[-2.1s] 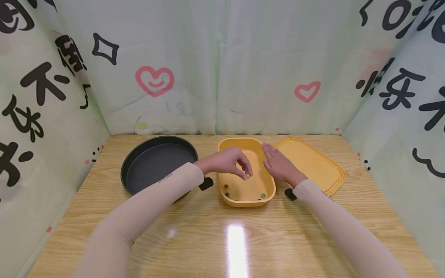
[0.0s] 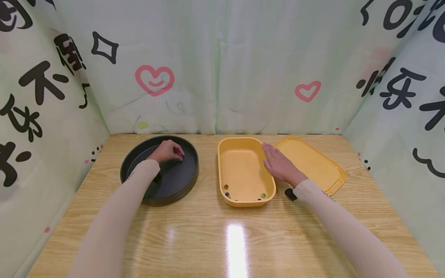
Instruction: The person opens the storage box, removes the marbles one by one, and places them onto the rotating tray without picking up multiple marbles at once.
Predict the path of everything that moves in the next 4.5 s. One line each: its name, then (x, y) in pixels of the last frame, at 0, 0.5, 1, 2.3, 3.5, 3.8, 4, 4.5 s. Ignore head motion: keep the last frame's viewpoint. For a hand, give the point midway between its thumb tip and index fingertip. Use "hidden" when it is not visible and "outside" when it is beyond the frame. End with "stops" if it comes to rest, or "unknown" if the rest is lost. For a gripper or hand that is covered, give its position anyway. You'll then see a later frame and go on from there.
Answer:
left hand: (190, 158) (189, 152) (187, 153) (214, 149) (267, 178) (271, 184) (272, 189) (269, 195)

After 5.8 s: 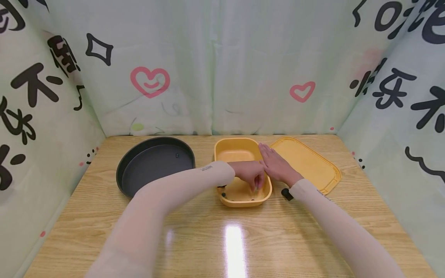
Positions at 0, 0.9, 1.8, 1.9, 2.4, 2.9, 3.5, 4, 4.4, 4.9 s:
green glass marble: (256, 189) (237, 173) (176, 153) (173, 152) (163, 149) (161, 151) (161, 152) (161, 151) (162, 151) (125, 181)
left hand: (262, 190) (244, 174) (184, 154) (181, 152) (171, 149) stops

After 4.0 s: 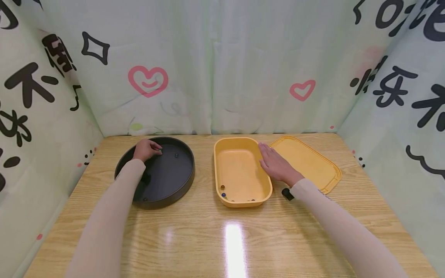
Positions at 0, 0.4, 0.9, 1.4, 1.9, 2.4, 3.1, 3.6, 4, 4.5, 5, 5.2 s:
green glass marble: (160, 152) (161, 152) (119, 187) stops
left hand: (169, 150) (169, 151) (169, 150) (170, 146) (150, 150) (129, 158) (125, 166) stops

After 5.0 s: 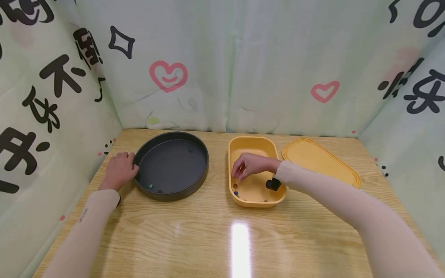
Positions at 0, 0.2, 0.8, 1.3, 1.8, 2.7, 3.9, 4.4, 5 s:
reddish-brown glass marble: (235, 185) (235, 185) (236, 186) (235, 184) (237, 166) (194, 136) (173, 149) (172, 160) (173, 163)
right hand: (241, 179) (241, 181) (241, 186) (241, 185) (241, 167) (202, 137) (180, 149) (180, 160) (181, 163)

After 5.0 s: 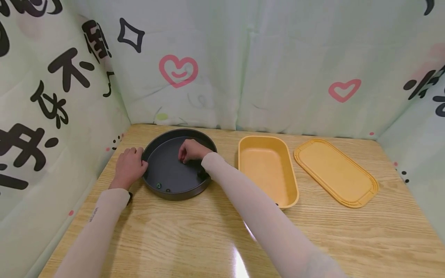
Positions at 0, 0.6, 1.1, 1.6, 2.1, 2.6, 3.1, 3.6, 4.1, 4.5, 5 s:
reddish-brown glass marble: (181, 161) (158, 182) stops
blue glass marble: (245, 195) (245, 195) (245, 195) (245, 195) (245, 195) (245, 195) (245, 195) (246, 194) (246, 195) (246, 193) (248, 185)
right hand: (189, 161) (189, 155) (192, 149) (216, 153) (246, 168) (252, 187) (252, 192) (251, 194) (251, 196) (251, 194) (253, 187)

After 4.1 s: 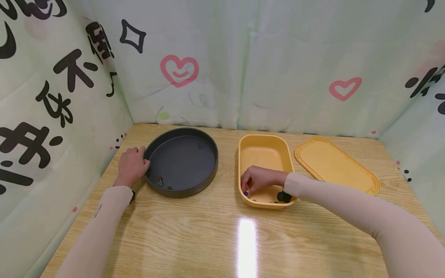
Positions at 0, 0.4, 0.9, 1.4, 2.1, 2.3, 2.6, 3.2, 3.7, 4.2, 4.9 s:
blue glass marble: (246, 193) (246, 191) (247, 183) (247, 170) (242, 150) (236, 143) (226, 137) (198, 139) (185, 147) (180, 153) (181, 159)
right hand: (251, 194) (251, 192) (252, 185) (252, 172) (247, 151) (242, 145) (231, 139) (205, 141) (192, 149) (188, 154) (189, 159)

